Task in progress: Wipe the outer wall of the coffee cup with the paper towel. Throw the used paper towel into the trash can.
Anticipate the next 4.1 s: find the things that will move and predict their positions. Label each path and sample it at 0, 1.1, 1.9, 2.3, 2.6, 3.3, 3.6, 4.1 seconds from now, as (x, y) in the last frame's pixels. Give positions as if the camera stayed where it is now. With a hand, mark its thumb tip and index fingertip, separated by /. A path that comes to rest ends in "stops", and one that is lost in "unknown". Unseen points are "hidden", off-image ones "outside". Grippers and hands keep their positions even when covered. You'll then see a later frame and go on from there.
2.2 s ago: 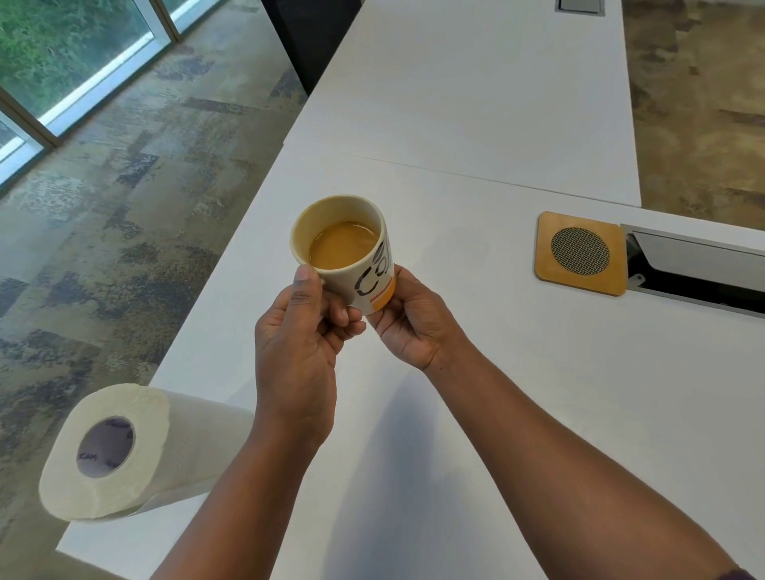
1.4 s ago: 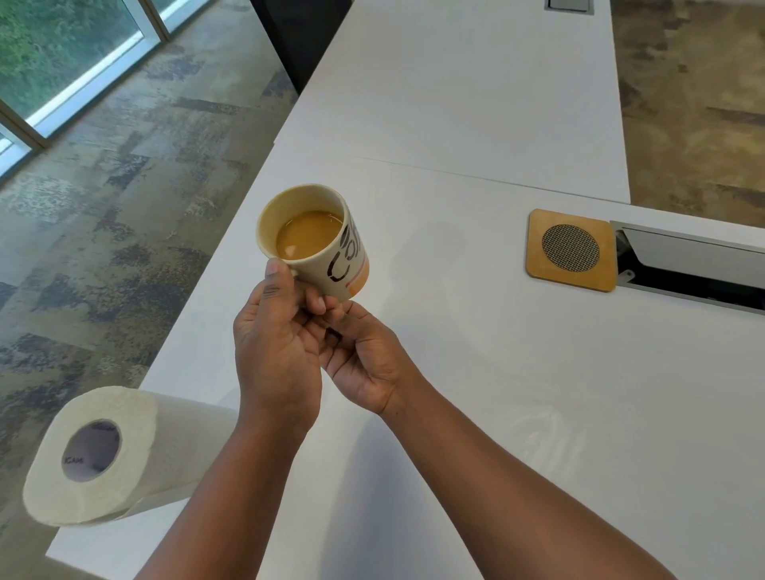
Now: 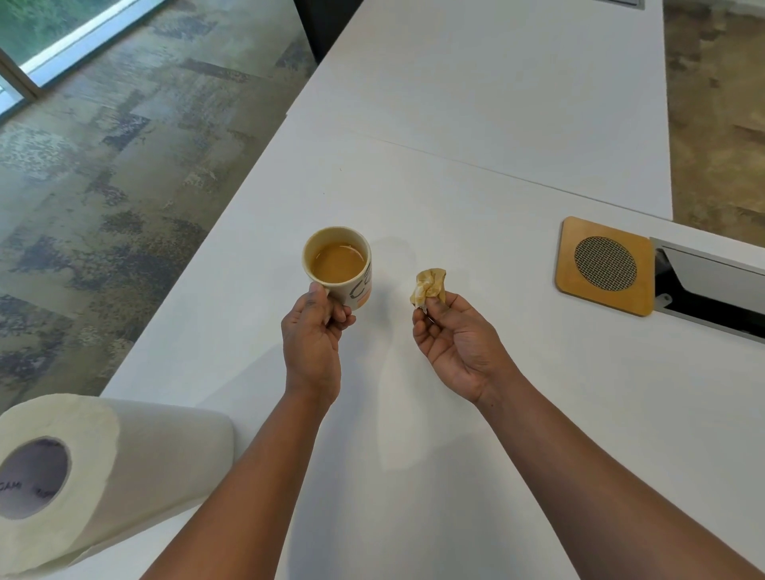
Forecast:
crumpled stained paper towel: (428, 288) (415, 294) (408, 298) (403, 299) (397, 300) (243, 559) outside outside
left hand: (316, 286)/(342, 305) (317, 291)/(345, 315) (323, 297)/(341, 310) (324, 296)/(328, 308) (319, 300)/(302, 303) outside outside outside
right hand: (422, 303)/(425, 297) (407, 309)/(409, 302) (401, 314)/(402, 307) (396, 314)/(397, 308) (390, 318)/(391, 311) outside outside outside

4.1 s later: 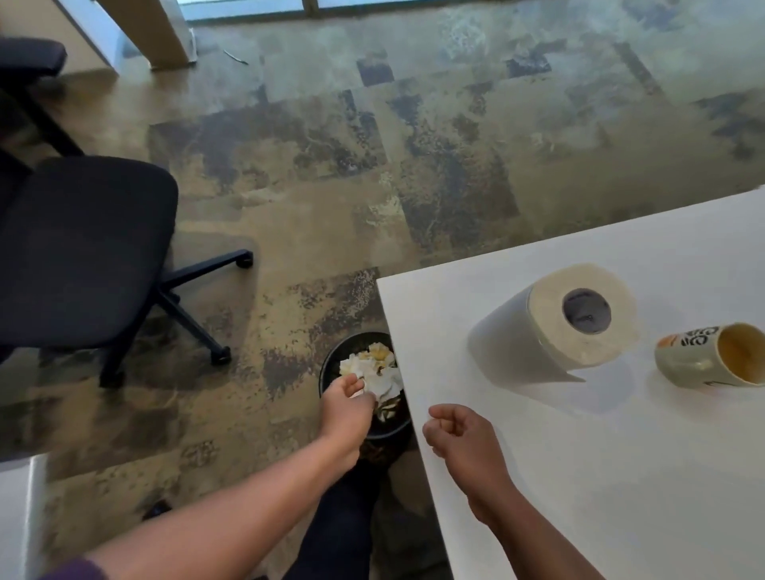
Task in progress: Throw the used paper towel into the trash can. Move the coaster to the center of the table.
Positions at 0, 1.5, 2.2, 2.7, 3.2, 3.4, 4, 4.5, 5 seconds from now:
left hand: (372, 396)/(359, 378) outside outside outside outside outside outside outside outside
right hand: (428, 426)/(428, 412) outside outside outside outside outside outside outside outside

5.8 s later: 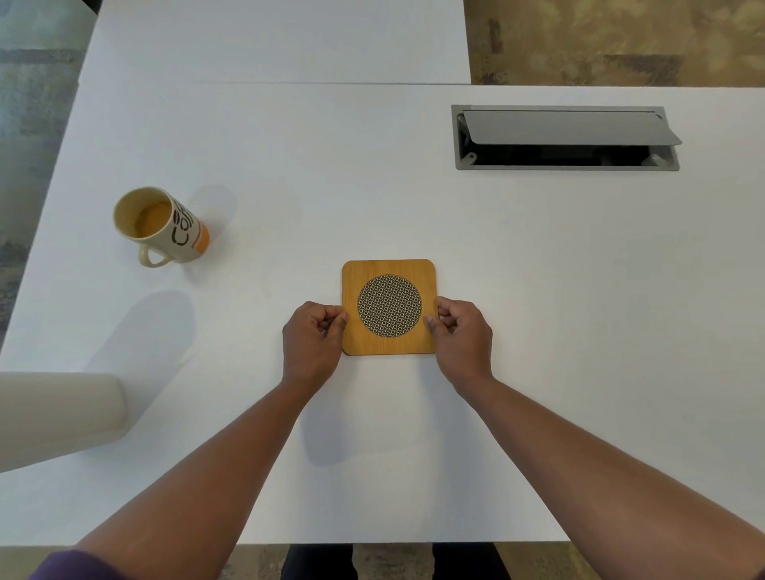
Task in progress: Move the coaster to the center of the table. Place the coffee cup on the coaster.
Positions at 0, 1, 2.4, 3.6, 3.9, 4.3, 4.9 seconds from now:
cream and orange coffee mug: (161, 225) (161, 225) (157, 222) (350, 261) (387, 285) (392, 292) (393, 293)
left hand: (342, 316)/(345, 315) (337, 322)/(349, 294) (98, 221)/(126, 215) (291, 272)/(322, 243) (335, 290)/(370, 269) (342, 295)/(375, 278) (344, 298)/(370, 279)
right hand: (431, 318)/(433, 305) (437, 330)/(420, 297) (158, 245)/(158, 202) (356, 295)/(355, 229) (394, 318)/(393, 253) (399, 324)/(400, 262) (405, 324)/(409, 257)

